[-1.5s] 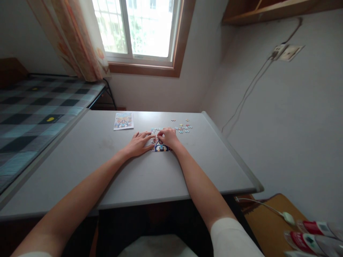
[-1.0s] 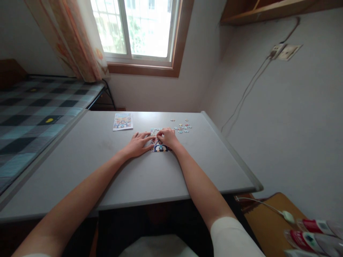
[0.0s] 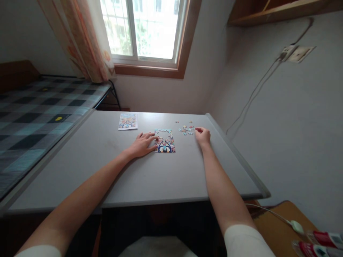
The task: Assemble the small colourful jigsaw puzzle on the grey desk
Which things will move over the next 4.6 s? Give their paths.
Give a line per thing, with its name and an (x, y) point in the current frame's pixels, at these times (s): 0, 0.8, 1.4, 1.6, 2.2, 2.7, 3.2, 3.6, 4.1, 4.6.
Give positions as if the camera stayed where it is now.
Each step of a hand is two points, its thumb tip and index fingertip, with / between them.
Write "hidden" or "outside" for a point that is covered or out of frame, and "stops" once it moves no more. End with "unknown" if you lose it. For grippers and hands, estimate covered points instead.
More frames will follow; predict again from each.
small multicoloured jigsaw piece: hidden hidden hidden hidden hidden (191, 133) (189, 133) (190, 133) (189, 135) (183, 139)
right hand: (196, 130)/(194, 129) (194, 132)/(192, 131) (190, 133)/(185, 130) (190, 133)/(185, 131) (194, 133)/(192, 130) (191, 133)/(189, 132) (190, 134)/(190, 132) (190, 131)/(191, 133) (188, 135)/(189, 134) (183, 139)/(184, 138)

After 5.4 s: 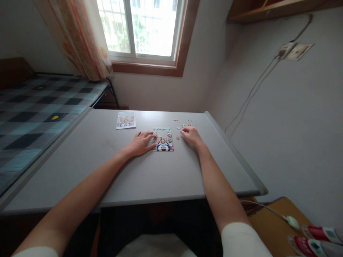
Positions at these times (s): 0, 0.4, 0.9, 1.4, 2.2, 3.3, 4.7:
small multicoloured jigsaw piece: (177, 138) (177, 138) (178, 138) (178, 138) (176, 134) (164, 133) (163, 136)
right hand: (181, 132)/(180, 134) (177, 137)/(178, 137) (178, 139)/(178, 137) (178, 138)/(179, 138) (176, 136)/(177, 134) (164, 133)/(163, 132) (163, 137)/(162, 136)

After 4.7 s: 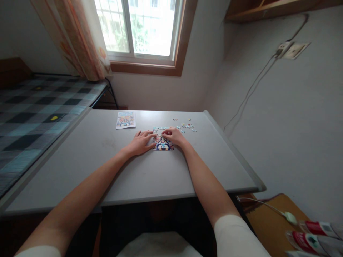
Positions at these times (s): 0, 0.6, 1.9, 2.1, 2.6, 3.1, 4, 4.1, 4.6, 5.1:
right hand: (163, 136)/(162, 135) (163, 136)/(162, 136) (166, 131)/(165, 132) (180, 122)/(178, 122) (198, 131)/(195, 129) (195, 131)/(194, 130) stops

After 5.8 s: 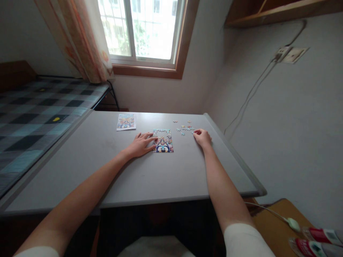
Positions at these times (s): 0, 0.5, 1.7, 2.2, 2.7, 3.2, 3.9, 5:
small reddish jigsaw piece: (175, 122) (175, 122) (175, 122) (175, 122) (175, 122) (175, 122) (174, 125) (177, 132)
right hand: (194, 134)/(194, 133) (194, 133)/(194, 133) (196, 134)/(193, 133) (196, 134)/(194, 133) (196, 132)/(193, 130) (177, 124)/(175, 122) (175, 125)/(174, 126) (184, 133)/(183, 131)

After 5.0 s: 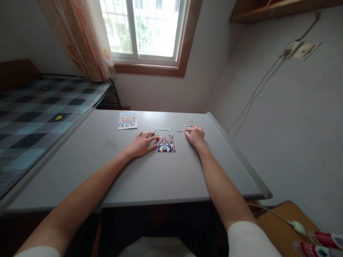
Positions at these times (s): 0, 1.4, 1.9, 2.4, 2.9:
right hand: (186, 132)/(185, 131) (178, 134)/(176, 133) (180, 133)/(178, 133) (188, 130)/(185, 129) (188, 130)/(186, 129)

